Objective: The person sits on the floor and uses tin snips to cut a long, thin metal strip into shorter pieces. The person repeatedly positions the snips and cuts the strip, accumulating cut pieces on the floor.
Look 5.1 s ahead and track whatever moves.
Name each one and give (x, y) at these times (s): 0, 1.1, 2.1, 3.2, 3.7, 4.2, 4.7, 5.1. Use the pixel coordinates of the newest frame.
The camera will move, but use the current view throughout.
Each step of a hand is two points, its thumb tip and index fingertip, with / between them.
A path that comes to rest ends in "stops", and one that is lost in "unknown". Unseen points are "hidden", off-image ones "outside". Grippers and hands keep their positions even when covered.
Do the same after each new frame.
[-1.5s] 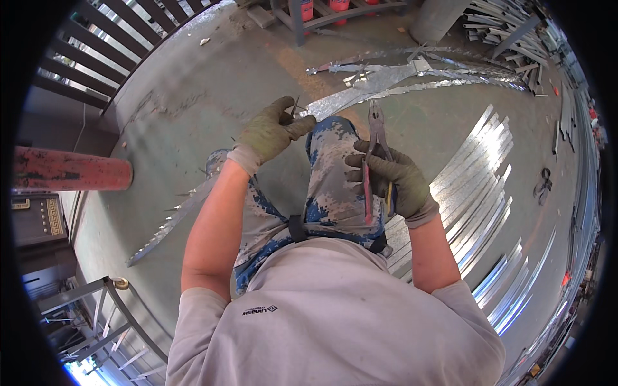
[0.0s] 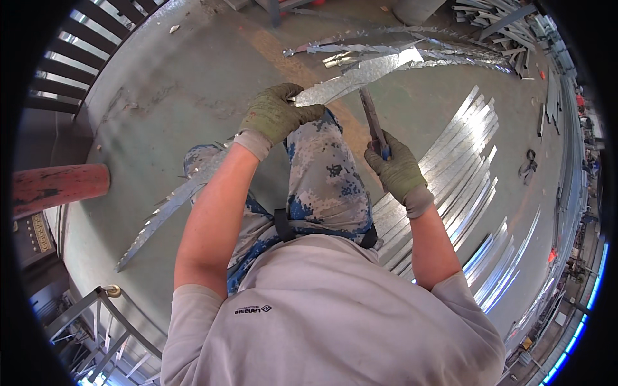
long jagged metal strip: (301, 98) (302, 99) (283, 120) stops
left hand: (321, 112)/(299, 94) (324, 111)/(301, 96) (323, 94)/(335, 98) (326, 95)/(337, 99) stops
right hand: (366, 151)/(370, 142) (372, 145)/(377, 131) (366, 149)/(373, 134) (369, 154)/(369, 132) (359, 161)/(366, 137) (350, 161)/(358, 134) (363, 155)/(365, 139) (372, 151)/(377, 134)

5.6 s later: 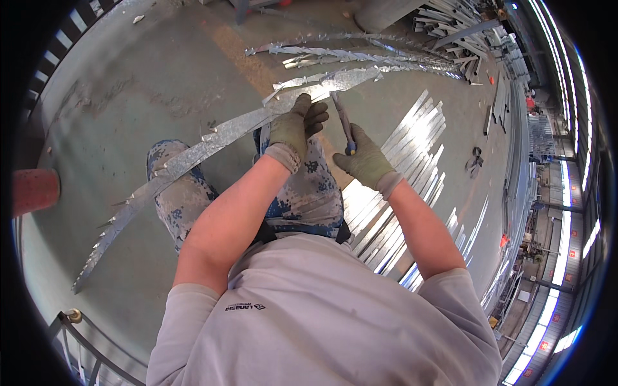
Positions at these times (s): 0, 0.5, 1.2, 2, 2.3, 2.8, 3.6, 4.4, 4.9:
long jagged metal strip: (257, 118) (255, 118) (242, 118) (238, 121) (237, 122) (238, 123) (243, 125) (248, 124) (243, 123)
pliers-style snips with red and blue handles: (345, 124) (338, 121) (340, 136) (337, 130) (335, 129) (338, 126) (345, 133) (342, 132) (335, 134)
left hand: (305, 95)/(313, 101) (302, 96)/(309, 102) (294, 90)/(301, 91) (288, 90)/(295, 90) (288, 91)/(294, 90) (279, 90)/(294, 90) (277, 91)/(302, 87) (281, 97)/(299, 90) (277, 93)/(296, 87)
right hand: (342, 152)/(347, 128) (342, 150)/(353, 134) (336, 162)/(333, 141) (333, 153)/(330, 134) (334, 152)/(332, 135) (335, 150)/(334, 139) (345, 155)/(334, 147) (352, 151)/(325, 148) (340, 155)/(313, 143)

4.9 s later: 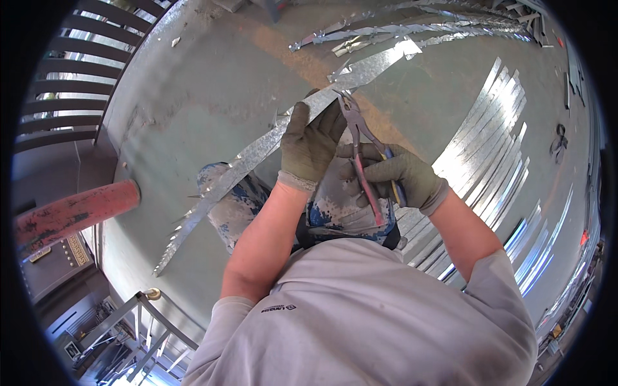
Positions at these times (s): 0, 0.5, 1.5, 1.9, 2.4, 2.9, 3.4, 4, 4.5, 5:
long jagged metal strip: (266, 145) (252, 149) (248, 157) (253, 148) (283, 116) (289, 119) (291, 119) (281, 135) (286, 134) (294, 132)
pliers-style snips with red and blue handles: (364, 143) (363, 153) (344, 172) (339, 174) (376, 141) (377, 134) (379, 128) (377, 130) (381, 142) (378, 128)
left hand: (295, 106)/(316, 93) (270, 118)/(294, 108) (222, 172)/(189, 156) (240, 155)/(241, 147) (294, 131)/(280, 115) (300, 130)/(284, 114) (300, 132)/(284, 112) (326, 94)/(347, 105) (336, 94)/(355, 102) (340, 96)/(355, 105)
right hand: (366, 170)/(345, 153) (358, 185)/(343, 160) (341, 203)/(333, 181) (341, 206)/(333, 183) (368, 171)/(367, 153) (369, 163)/(373, 151) (374, 156)/(380, 140) (371, 161)/(382, 140) (367, 167)/(373, 146) (380, 161)/(392, 139)

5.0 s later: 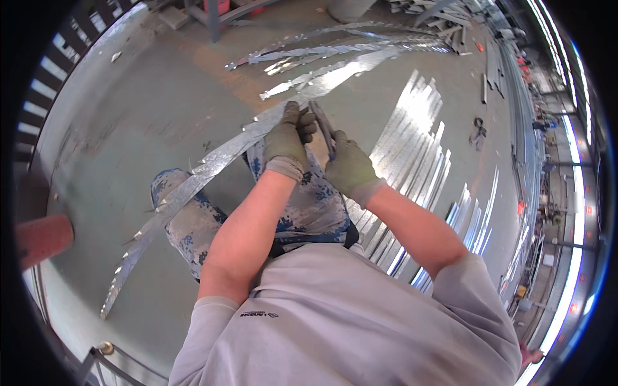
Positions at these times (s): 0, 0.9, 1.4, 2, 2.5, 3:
long jagged metal strip: (246, 139) (233, 138) (231, 140) (231, 147) (225, 152) (223, 155)
pliers-style snips with red and blue handles: (324, 130) (309, 132) (314, 128) (335, 141) (313, 146) (313, 141)
left hand: (291, 102)/(303, 111) (276, 103)/(282, 112) (271, 104)/(285, 110) (266, 106)/(279, 106) (263, 106)/(284, 103) (262, 110)/(282, 106)
right hand: (329, 158)/(336, 139) (319, 166)/(328, 132) (330, 156)/(339, 128) (344, 171)/(341, 152) (319, 177)/(311, 162) (314, 165)/(310, 151)

